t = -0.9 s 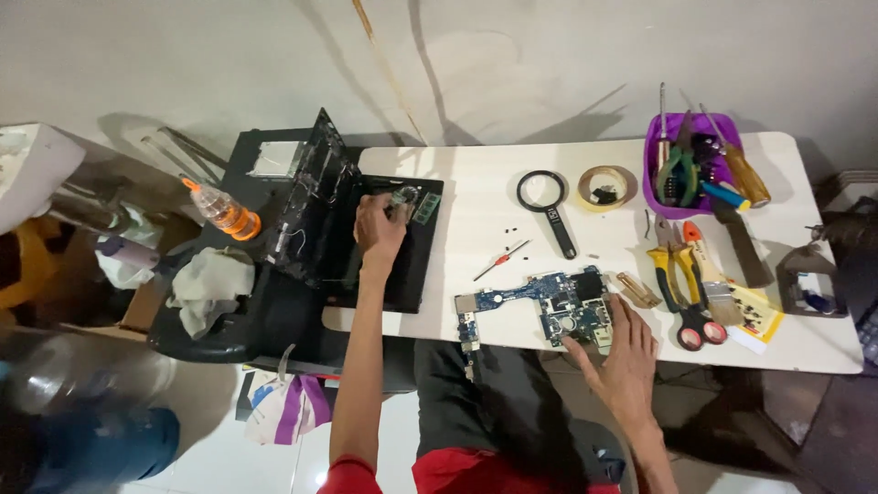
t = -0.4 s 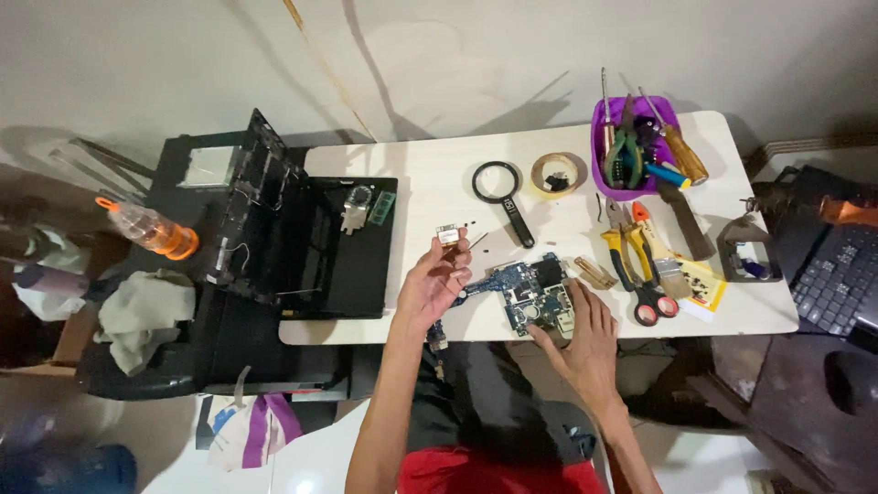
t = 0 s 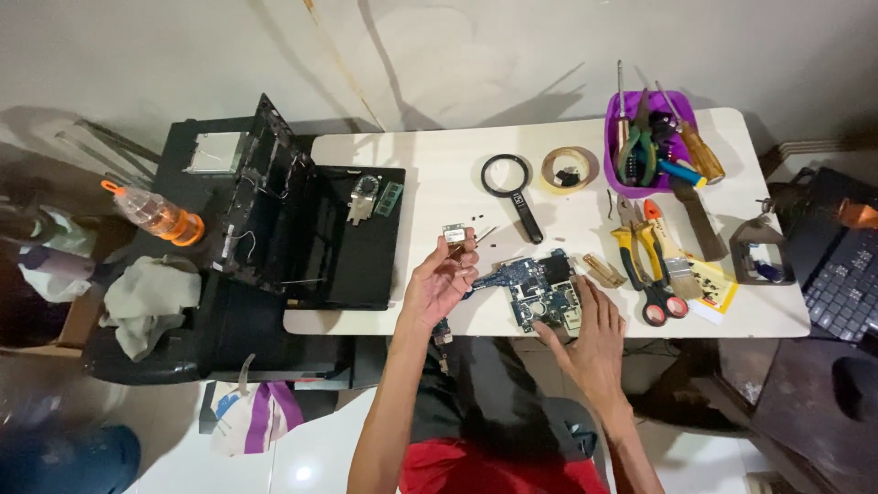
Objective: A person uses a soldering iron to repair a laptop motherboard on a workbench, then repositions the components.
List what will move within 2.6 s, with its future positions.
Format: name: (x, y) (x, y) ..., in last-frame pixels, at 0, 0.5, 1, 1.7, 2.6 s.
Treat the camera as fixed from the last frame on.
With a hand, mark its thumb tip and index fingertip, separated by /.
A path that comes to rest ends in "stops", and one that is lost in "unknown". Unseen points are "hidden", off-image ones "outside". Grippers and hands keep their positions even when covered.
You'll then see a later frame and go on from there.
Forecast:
laptop cooling fan with metal heatsink: (364, 198) (364, 198) (364, 198) (362, 192) (429, 214)
left hand: (445, 237)/(473, 231) (452, 231)/(442, 217) (396, 202)/(382, 189) (371, 198)/(358, 183) (438, 220)/(427, 206)

